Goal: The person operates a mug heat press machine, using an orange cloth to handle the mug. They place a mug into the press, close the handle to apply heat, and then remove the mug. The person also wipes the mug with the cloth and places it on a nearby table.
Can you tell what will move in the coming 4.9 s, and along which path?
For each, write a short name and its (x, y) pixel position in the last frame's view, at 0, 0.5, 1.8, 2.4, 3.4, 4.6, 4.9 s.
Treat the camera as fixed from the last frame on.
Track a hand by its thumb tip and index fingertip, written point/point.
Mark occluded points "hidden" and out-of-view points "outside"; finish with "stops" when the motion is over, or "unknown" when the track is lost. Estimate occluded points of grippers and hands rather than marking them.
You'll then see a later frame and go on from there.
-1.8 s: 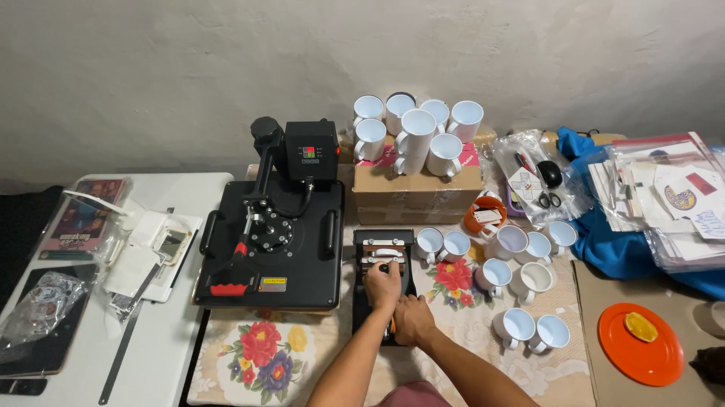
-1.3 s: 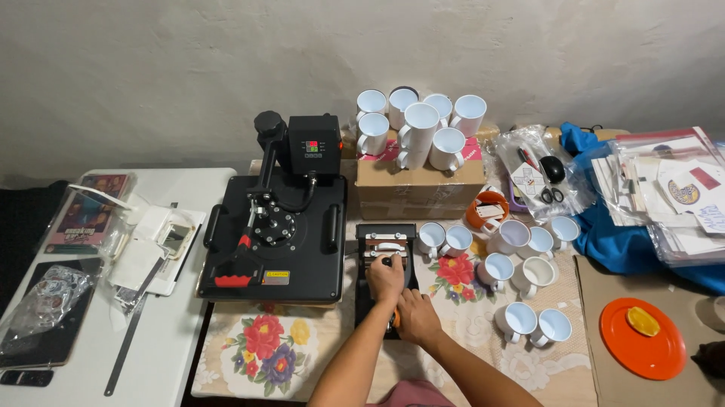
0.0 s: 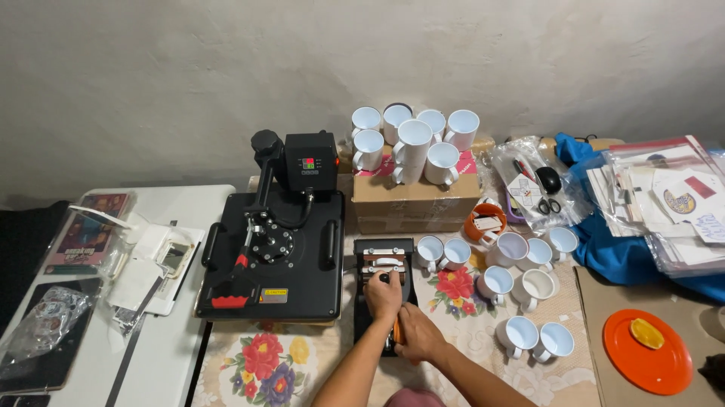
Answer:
right hand: (397, 347)/(399, 320) (415, 361)/(401, 331) (405, 359)/(399, 315) (420, 352)/(408, 335) (415, 352)/(405, 331) (419, 350)/(410, 338) (417, 350)/(409, 337)

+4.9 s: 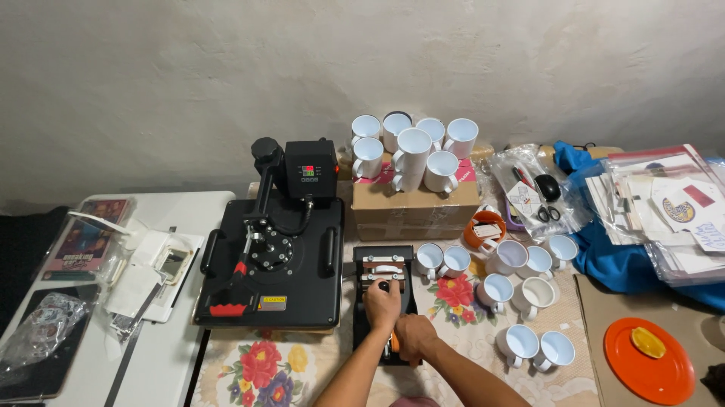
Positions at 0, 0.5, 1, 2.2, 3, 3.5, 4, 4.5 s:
right hand: (417, 359)/(408, 345) (409, 352)/(396, 326) (407, 351)/(393, 321) (409, 349)/(394, 320) (411, 353)/(392, 321) (408, 351)/(394, 321) (407, 348)/(398, 329) (407, 364)/(396, 322)

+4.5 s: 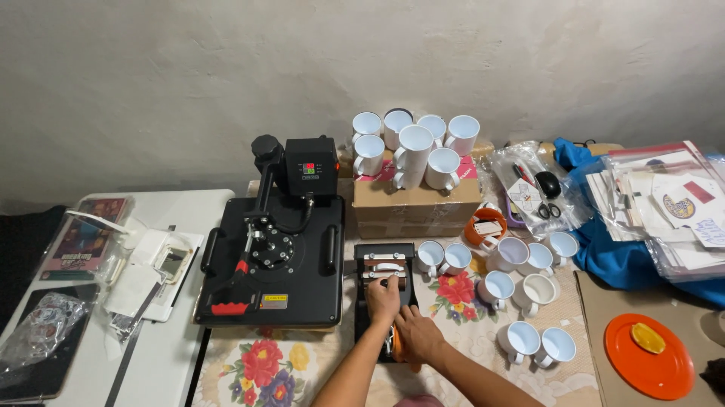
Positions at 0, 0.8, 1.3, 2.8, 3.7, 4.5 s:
right hand: (409, 361)/(399, 320) (409, 340)/(399, 328) (411, 343)/(399, 326) (413, 345)/(398, 324) (419, 359)/(405, 333) (418, 361)/(407, 334)

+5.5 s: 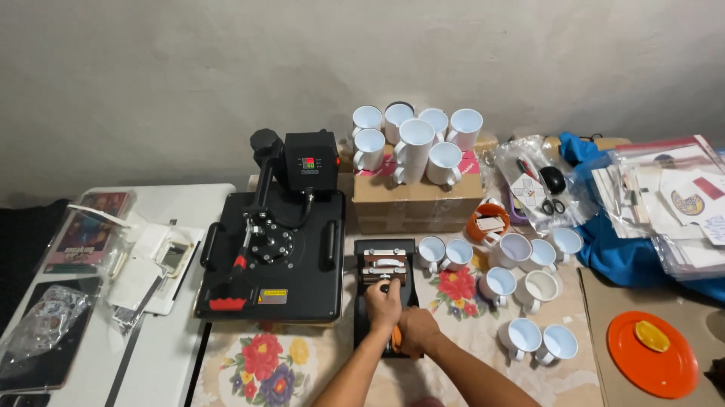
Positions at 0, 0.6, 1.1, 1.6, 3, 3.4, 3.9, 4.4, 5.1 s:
orange cloth: (397, 337) (399, 336) (402, 316) (404, 308) (386, 270) (386, 270) (422, 281) (464, 321) (514, 346)
white mug: (385, 263) (385, 263) (385, 263) (385, 263) (375, 268) (374, 267) (414, 269) (450, 300) (505, 320)
brown protective sheet: hidden hidden hidden hidden hidden hidden (408, 268) (435, 301) (444, 304)
black mug press lever handle: (384, 288) (385, 294) (381, 322) (378, 324) (389, 383) (390, 384) (389, 384) stops
left hand: (396, 280)/(390, 301) (395, 282)/(399, 306) (394, 299)/(397, 326) (391, 302)/(395, 328) (404, 405)/(403, 376) outside/(404, 381) outside/(400, 392) (442, 337)/(432, 323) (439, 319)/(437, 316)
right hand: (416, 353)/(408, 340) (402, 344)/(405, 325) (407, 344)/(399, 309) (406, 349)/(401, 330) (390, 269)/(384, 259) (381, 271)/(392, 270) (423, 278)/(425, 275) (466, 327)/(471, 309) (517, 353)/(526, 341)

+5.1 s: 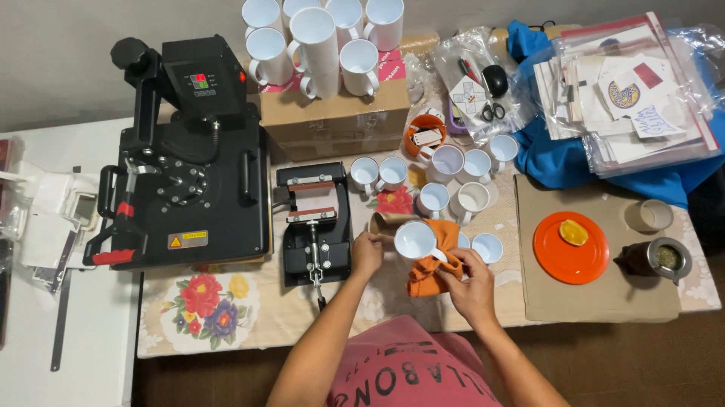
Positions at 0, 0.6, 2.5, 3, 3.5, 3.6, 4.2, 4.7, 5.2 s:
orange cloth: (434, 262) (402, 281) outside outside outside outside outside outside (489, 334)
white mug: (416, 241) (386, 256) outside outside outside outside hidden hidden hidden
brown protective sheet: (383, 227) (382, 210) hidden hidden hidden hidden (390, 233) stops
left hand: (378, 242)/(377, 239) (373, 283)/(361, 267) unknown
right hand: (437, 269)/(445, 257) (414, 276)/(420, 261) outside outside outside outside outside (389, 364)/(381, 359) (485, 319)/(479, 309)

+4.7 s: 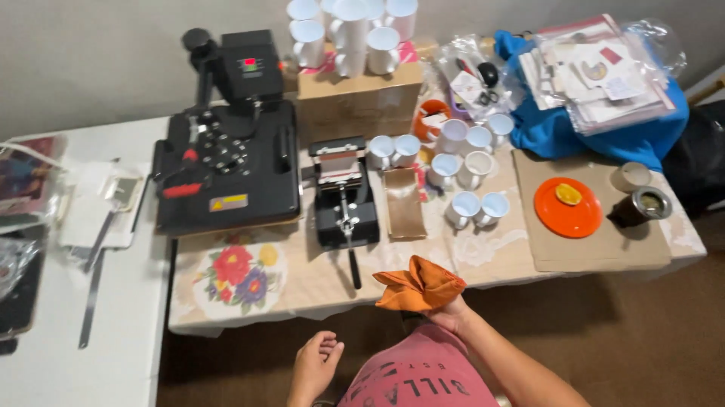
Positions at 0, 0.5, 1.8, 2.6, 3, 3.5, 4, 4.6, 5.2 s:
orange cloth: (418, 286) (499, 260) (500, 209) stops
white mug: (463, 207) (463, 207) (404, 237) (412, 212) (420, 184) (439, 201) (441, 198) (455, 195) (469, 194)
brown protective sheet: (403, 203) (403, 203) (401, 194) (420, 186) (431, 183) (449, 207) (452, 202) (466, 201) (481, 199)
left hand: (341, 345)/(337, 340) (443, 254)/(434, 252) (397, 263)/(403, 262) (396, 225)/(405, 236) (412, 179)/(409, 202) (441, 181)/(427, 196) (450, 188)/(429, 204) (463, 192)/(447, 200) (473, 191)/(458, 200)
right hand: (420, 274)/(412, 276) (495, 274)/(488, 268) (411, 204)/(413, 190) (427, 196)/(430, 207) (483, 180)/(449, 191) (448, 209)/(431, 201) (447, 202)/(433, 194) (468, 199)/(430, 195) (487, 193)/(441, 185)

